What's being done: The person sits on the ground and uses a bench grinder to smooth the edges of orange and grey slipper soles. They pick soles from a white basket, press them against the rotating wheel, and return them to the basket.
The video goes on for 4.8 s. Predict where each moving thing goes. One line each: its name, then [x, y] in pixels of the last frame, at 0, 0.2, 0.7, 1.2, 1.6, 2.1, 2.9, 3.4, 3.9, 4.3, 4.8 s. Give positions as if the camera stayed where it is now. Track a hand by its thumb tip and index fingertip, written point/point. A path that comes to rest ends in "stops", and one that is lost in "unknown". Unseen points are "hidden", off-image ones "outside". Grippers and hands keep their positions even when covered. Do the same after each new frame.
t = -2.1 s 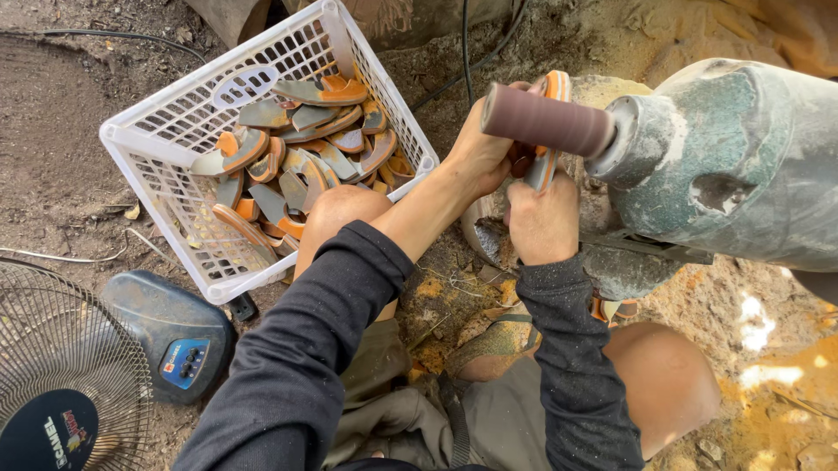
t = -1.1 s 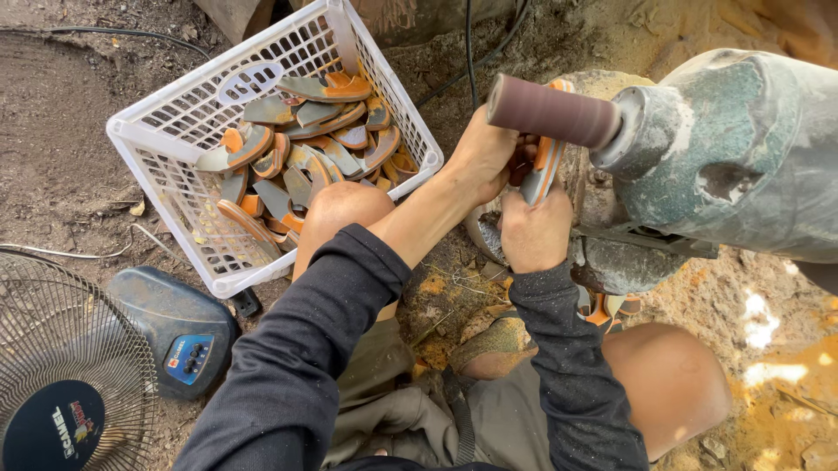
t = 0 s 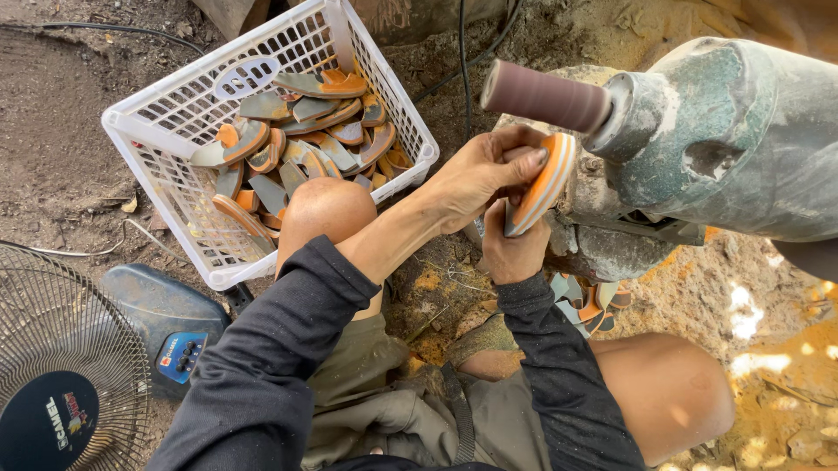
curved orange and grey sole piece: [545, 187] [543, 196] [533, 186] [530, 183] [534, 174] [541, 134] [532, 161] [525, 182] [524, 201] [524, 189] [527, 183]
left hand: [540, 157]/[553, 146] [547, 170]/[560, 151] [541, 145]/[553, 136] [541, 136]/[553, 146] [537, 121]/[545, 129] [534, 58]/[546, 80] [523, 107]/[532, 120] [528, 127]/[541, 132] [544, 161]/[551, 154] [536, 148]/[550, 128] [536, 139]/[541, 136]
right hand: [496, 195]/[502, 190] [480, 198]/[500, 175] [465, 192]/[471, 178] [475, 197]/[472, 189] [490, 201]/[482, 215] [510, 153]/[502, 159] [492, 184]/[483, 199] [469, 199]/[461, 199] [450, 207]/[464, 166] [446, 191]/[439, 172] [450, 197]/[445, 177]

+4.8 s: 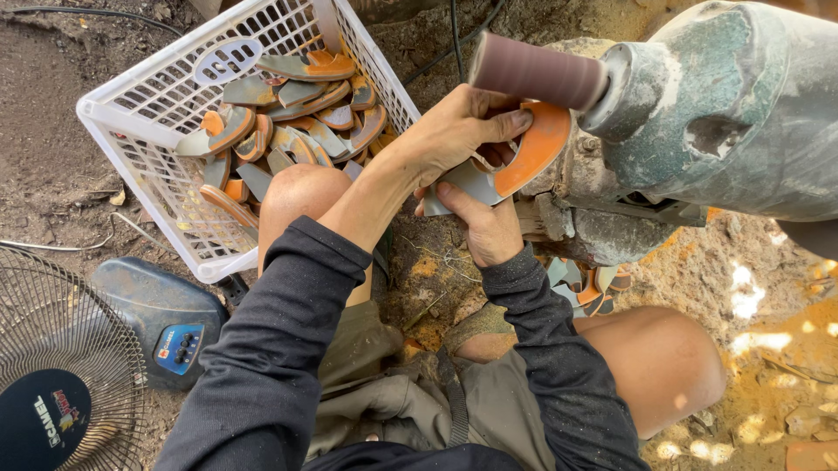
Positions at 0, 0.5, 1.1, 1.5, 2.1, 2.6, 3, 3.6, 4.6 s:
curved orange and grey sole piece: [522, 167] [537, 140] [531, 94] [530, 95] [520, 147] [511, 162] [523, 179] [536, 184] [542, 164]
left hand: [531, 120]/[537, 117] [520, 85]/[530, 96] [521, 36]/[529, 55] [519, 38]/[528, 60] [509, 88]/[512, 108] [514, 107]/[525, 110] [521, 142]/[537, 123] [514, 137]/[548, 115] [525, 90]/[538, 94]
right hand: [441, 184]/[436, 162] [481, 167]/[476, 154] [494, 127]/[486, 128] [493, 131]/[484, 132] [462, 174]/[460, 165] [438, 179]/[430, 169] [446, 197]/[442, 184] [567, 202]/[551, 212] [570, 169]/[540, 184]

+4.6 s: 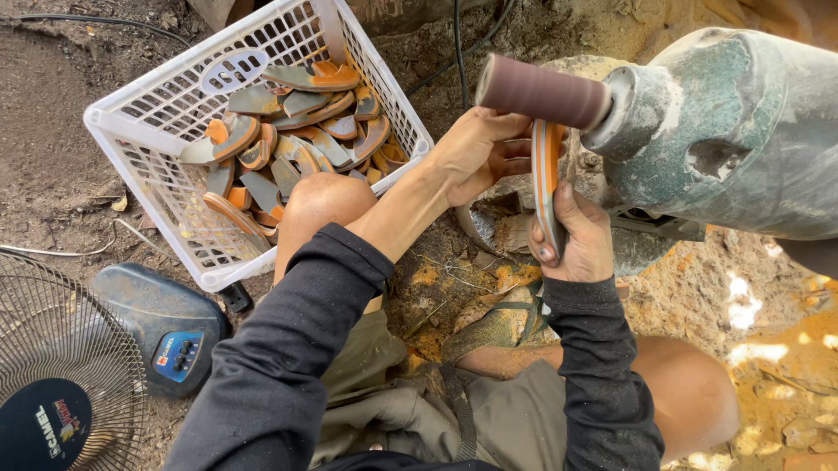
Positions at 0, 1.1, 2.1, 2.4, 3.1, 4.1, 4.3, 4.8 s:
curved orange and grey sole piece: [545, 181] [546, 138] [533, 194] [536, 188] [534, 175] [555, 106] [548, 137] [541, 176]
left hand: [529, 109]/[541, 112] [532, 70]/[542, 62] [524, 151]/[557, 136] [530, 141]/[561, 123] [535, 111]/[553, 112] [546, 42]/[552, 50] [534, 70]/[543, 74] [531, 120]/[544, 106]
right hand: [572, 186]/[542, 199] [573, 152]/[547, 168] [551, 219]/[533, 216] [552, 215]/[535, 213] [550, 196]/[521, 208] [560, 137]/[537, 149] [562, 161]/[535, 177] [560, 200]/[529, 212]

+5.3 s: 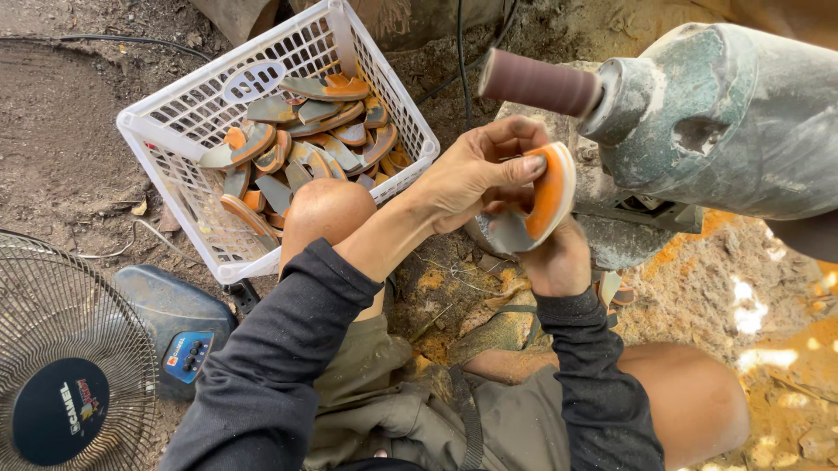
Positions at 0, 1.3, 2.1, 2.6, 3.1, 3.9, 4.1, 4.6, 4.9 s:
curved orange and grey sole piece: [545, 209] [521, 171] [519, 170] [525, 182] [523, 168] [523, 168] [520, 178] [544, 93] [561, 76]
left hand: [532, 162]/[546, 141] [521, 116]/[536, 131] [527, 110]/[546, 120] [527, 125]/[548, 117] [529, 111]/[547, 117] [531, 113]/[549, 121] [522, 126]/[540, 122] [517, 111]/[530, 110] [532, 99]/[536, 93]
right hand: [565, 196]/[522, 182] [561, 127]/[519, 153] [557, 140]/[516, 156] [560, 159]/[516, 171] [542, 140]/[513, 155] [540, 150]/[515, 167] [537, 169]/[507, 181] [505, 155]/[509, 160] [517, 137]/[519, 146]

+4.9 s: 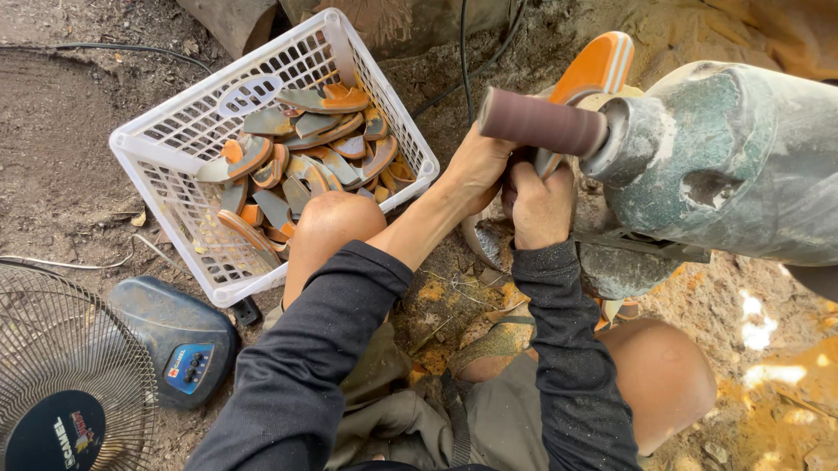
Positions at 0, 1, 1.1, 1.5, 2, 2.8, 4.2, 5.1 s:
curved orange and grey sole piece: [568, 102] [566, 109] [565, 108] [573, 100] [541, 145] [537, 174] [541, 151] [543, 160]
left hand: [537, 124]/[542, 116] [531, 133]/[543, 138] [531, 130]/[545, 138] [535, 133]/[543, 133] [521, 125]/[529, 124] [523, 159]/[540, 160] [519, 133]/[535, 130] [521, 142]/[535, 139]
right hand: [520, 164]/[521, 174] [516, 175]/[522, 180] [515, 175]/[521, 179] [523, 172]/[523, 183] [520, 190]/[536, 190] [531, 210]/[553, 219] [535, 193]/[535, 189] [546, 206]/[545, 195]

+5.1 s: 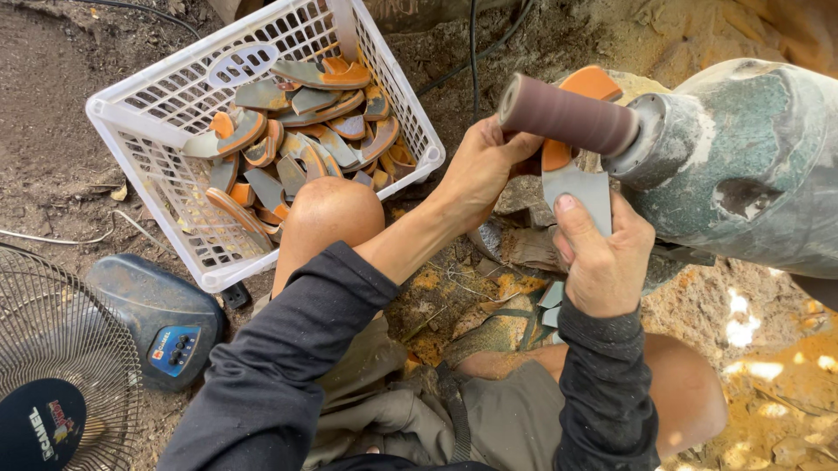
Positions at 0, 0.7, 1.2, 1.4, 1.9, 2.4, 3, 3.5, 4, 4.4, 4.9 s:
curved orange and grey sole piece: [563, 154] [584, 123] [555, 164] [550, 177] [542, 192] [567, 140] [565, 143] [544, 190] [559, 153] [586, 120] [548, 193]
left hand: [540, 134]/[554, 131] [558, 103]/[562, 82] [531, 136]/[542, 126] [525, 140]/[528, 140] [513, 159]/[527, 155] [540, 120]/[551, 116] [543, 122]/[549, 113] [518, 161]/[519, 164] [540, 136]/[553, 131] [553, 112]/[559, 103] [532, 167]/[534, 162]
right hand: [567, 202]/[565, 191] [552, 169]/[556, 166] [564, 204]/[560, 192] [566, 215]/[558, 204] [566, 228]/[559, 225] [565, 185]/[560, 182] [562, 189]/[560, 183] [570, 230]/[560, 215] [562, 194]/[567, 191] [557, 174]/[578, 163] [570, 229]/[572, 217]

